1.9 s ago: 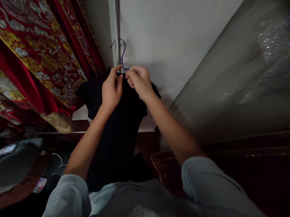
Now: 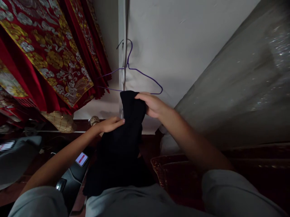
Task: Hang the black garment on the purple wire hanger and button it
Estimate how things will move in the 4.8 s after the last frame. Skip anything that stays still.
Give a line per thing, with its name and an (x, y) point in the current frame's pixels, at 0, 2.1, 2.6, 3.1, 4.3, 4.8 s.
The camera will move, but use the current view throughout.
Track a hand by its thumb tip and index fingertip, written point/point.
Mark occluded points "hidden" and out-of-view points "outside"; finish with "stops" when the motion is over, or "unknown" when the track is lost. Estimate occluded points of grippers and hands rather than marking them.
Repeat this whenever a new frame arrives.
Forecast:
black garment: (121, 143) (128, 121) (127, 118) (140, 111) (128, 114) (124, 121)
purple wire hanger: (128, 72) (128, 70) (129, 70) (149, 47) (123, 49) (125, 63)
left hand: (126, 121)/(120, 128) (111, 79)/(114, 74) (103, 81)/(104, 85) (115, 57)/(121, 61) (100, 120)/(97, 116) (111, 188)/(119, 176)

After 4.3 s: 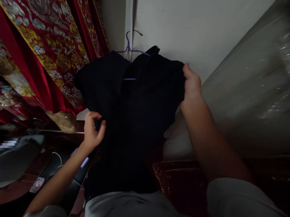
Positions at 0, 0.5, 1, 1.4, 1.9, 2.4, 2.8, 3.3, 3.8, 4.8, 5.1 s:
black garment: (131, 118) (127, 125) (131, 139) (131, 137) (131, 139) (132, 138) (131, 139) (134, 135) (136, 135) (130, 135) (130, 135)
purple wire hanger: (129, 54) (130, 68) (128, 76) stops
left hand: (103, 122)/(101, 118) (111, 193)/(120, 181) (149, 184)/(155, 179) (123, 150)/(125, 142) (125, 130)/(127, 126) (126, 131)/(128, 132) (127, 135)/(128, 134) (131, 138)/(132, 140) (132, 92)/(133, 87) (123, 76)/(123, 82) (130, 81)/(127, 81)
right hand: (184, 64)/(169, 67) (184, 77)/(169, 79) (171, 95)/(178, 89) (127, 109)/(127, 121) (129, 126)/(127, 133) (127, 129)/(131, 128) (130, 126)/(130, 127) (132, 96)/(132, 99) (138, 82)/(137, 83) (127, 88)/(123, 87) (132, 81)/(130, 81)

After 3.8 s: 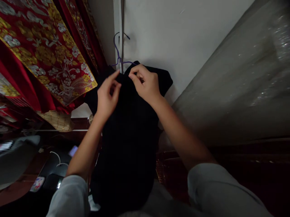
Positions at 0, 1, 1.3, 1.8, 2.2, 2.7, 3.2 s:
black garment: (129, 130) (124, 130) (124, 130) (124, 133) (128, 137) (120, 152) (121, 148)
left hand: (123, 86)/(124, 81) (114, 69)/(114, 75) (121, 74)/(118, 75) (97, 64)/(95, 68) (99, 98)/(93, 104) (114, 95)/(116, 95) (102, 113)/(99, 113)
right hand: (129, 75)/(128, 76) (119, 82)/(115, 81) (123, 75)/(122, 74) (123, 101)/(121, 102) (121, 114)/(120, 114) (110, 105)/(109, 101) (130, 85)/(127, 85)

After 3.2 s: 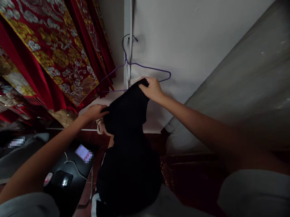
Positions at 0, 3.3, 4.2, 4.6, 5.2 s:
black garment: (128, 148) (133, 119) (125, 131) (136, 132) (131, 131)
purple wire hanger: (127, 69) (136, 43) (135, 65) stops
left hand: (109, 113)/(107, 112) (92, 93)/(100, 97) (99, 127)/(94, 126) (132, 129)/(133, 126) (128, 129)/(129, 128)
right hand: (139, 85)/(135, 85) (185, 57)/(170, 67) (129, 126)/(134, 133) (131, 127)/(134, 130) (132, 124)/(131, 122)

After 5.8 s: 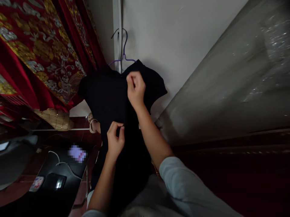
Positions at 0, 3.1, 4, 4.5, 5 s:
black garment: (125, 128) (123, 139) (132, 127) (132, 125) (136, 116)
purple wire hanger: (124, 61) (124, 61) (124, 60) (128, 61) (122, 31)
left hand: (123, 126)/(124, 128) (95, 108)/(94, 111) (98, 71)/(98, 70) (97, 81)/(97, 83) (107, 43)/(108, 41)
right hand: (129, 77)/(126, 80) (140, 84)/(147, 87) unknown

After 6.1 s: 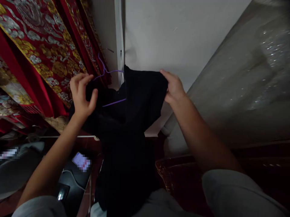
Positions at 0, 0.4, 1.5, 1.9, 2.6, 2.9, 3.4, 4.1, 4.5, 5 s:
black garment: (126, 136) (128, 132) (126, 135) (125, 136) (126, 134) (126, 136) (126, 141) (120, 150) (125, 151) (122, 157)
purple wire hanger: (107, 75) (122, 68) (121, 77) stops
left hand: (97, 91)/(93, 78) (118, 115)/(123, 103) (123, 133)/(123, 131) (123, 134)/(124, 133) (131, 128)/(132, 125) (127, 86)/(123, 89) (88, 93)/(88, 96) (121, 106)/(122, 111) (112, 123)/(105, 130) (104, 131)/(104, 129)
right hand: (158, 68)/(161, 81) (172, 75)/(169, 85) (125, 130)/(124, 129) (130, 129)/(128, 131) (123, 79)/(122, 80) (123, 85)/(121, 86) (123, 122)/(121, 125) (115, 116)/(115, 116) (125, 109)/(126, 106) (116, 98)/(115, 102)

